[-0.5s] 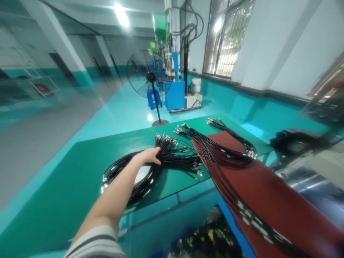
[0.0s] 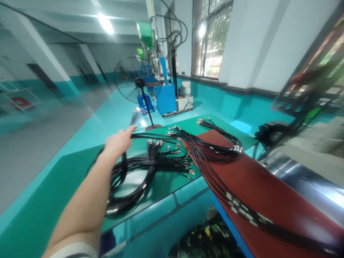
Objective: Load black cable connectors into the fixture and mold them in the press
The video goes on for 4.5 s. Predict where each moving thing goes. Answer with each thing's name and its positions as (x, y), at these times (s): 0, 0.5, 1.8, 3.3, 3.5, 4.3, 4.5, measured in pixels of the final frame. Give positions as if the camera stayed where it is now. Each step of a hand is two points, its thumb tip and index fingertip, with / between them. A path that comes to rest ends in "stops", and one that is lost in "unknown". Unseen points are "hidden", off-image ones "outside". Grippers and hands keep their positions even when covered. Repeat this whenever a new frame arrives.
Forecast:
black cable bundle with metal connectors: (124, 150) (251, 218) (293, 251) (273, 237) (272, 236) (278, 242) (278, 241)
left hand: (130, 137)/(133, 128) (236, 195)/(287, 211) unknown

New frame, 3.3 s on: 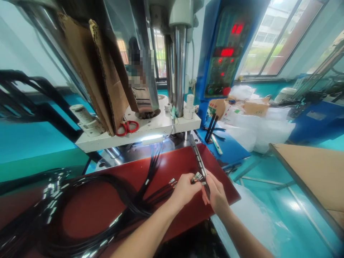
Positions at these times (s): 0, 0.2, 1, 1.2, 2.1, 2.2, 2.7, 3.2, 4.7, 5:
metal connector fixture bar: (200, 165) (198, 165) (197, 165) (194, 164) (200, 164) (199, 164) (200, 166) (197, 165) (194, 166) (193, 165)
left hand: (199, 183)/(196, 186) (198, 183)/(196, 187) (198, 179)/(197, 185) (197, 178)/(195, 185) (194, 175)/(193, 177) (195, 176)/(193, 177) (196, 176)/(192, 181) (197, 172)/(193, 178) (189, 168)/(183, 171) (188, 167)/(183, 170)
right hand: (206, 174)/(199, 168) (204, 175)/(199, 168) (203, 177)/(197, 169) (201, 176)/(196, 169) (207, 176)/(200, 169) (206, 177)/(201, 170) (207, 177)/(201, 170) (203, 177)/(197, 170) stops

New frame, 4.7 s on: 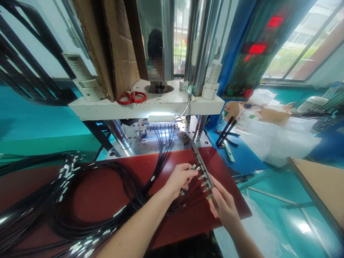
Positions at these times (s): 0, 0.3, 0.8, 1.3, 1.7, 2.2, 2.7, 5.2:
black cable bundle with metal connectors: (148, 188) (148, 188) (148, 188) (148, 188) (148, 188) (148, 188) (148, 188) (161, 155)
black cable bundle with metal connectors: (110, 226) (110, 226) (112, 225) (112, 225) (112, 225) (114, 226) (115, 224) (117, 166)
metal connector fixture bar: (203, 171) (202, 170) (201, 170) (203, 170) (201, 171) (197, 172) (200, 169) (186, 164)
left hand: (199, 172)/(192, 174) (198, 172)/(192, 173) (196, 171)/(190, 172) (184, 161)/(183, 161) (192, 165)/(190, 172) (189, 166)/(186, 173) (176, 154)/(177, 160) (166, 142)/(168, 142)
right hand: (213, 187)/(207, 175) (212, 188)/(206, 175) (211, 188)/(206, 176) (210, 188)/(206, 176) (210, 189)/(205, 176) (206, 192)/(201, 177) (210, 188)/(205, 176) unknown

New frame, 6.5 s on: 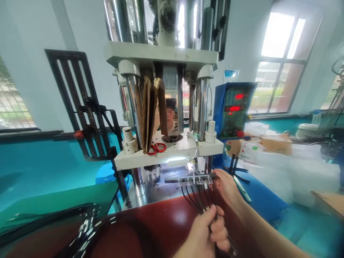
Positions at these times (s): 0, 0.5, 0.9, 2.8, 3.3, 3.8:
black cable bundle with metal connectors: (212, 219) (210, 221) (208, 222) (136, 218) (114, 212) (93, 206)
metal connector fixture bar: (202, 208) (202, 208) (202, 208) (202, 208) (206, 214) (210, 220)
metal connector fixture bar: (191, 179) (227, 188) (244, 213) hidden hidden (212, 204)
right hand: (214, 171)/(213, 174) (250, 186)/(249, 187) (261, 220)/(258, 216) unknown

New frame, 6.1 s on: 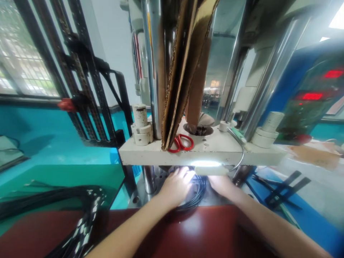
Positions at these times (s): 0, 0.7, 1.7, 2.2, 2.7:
left hand: (191, 185)/(194, 176) (183, 178)/(189, 171) (182, 177)/(190, 169) (182, 177)/(191, 168) (187, 176)/(195, 168)

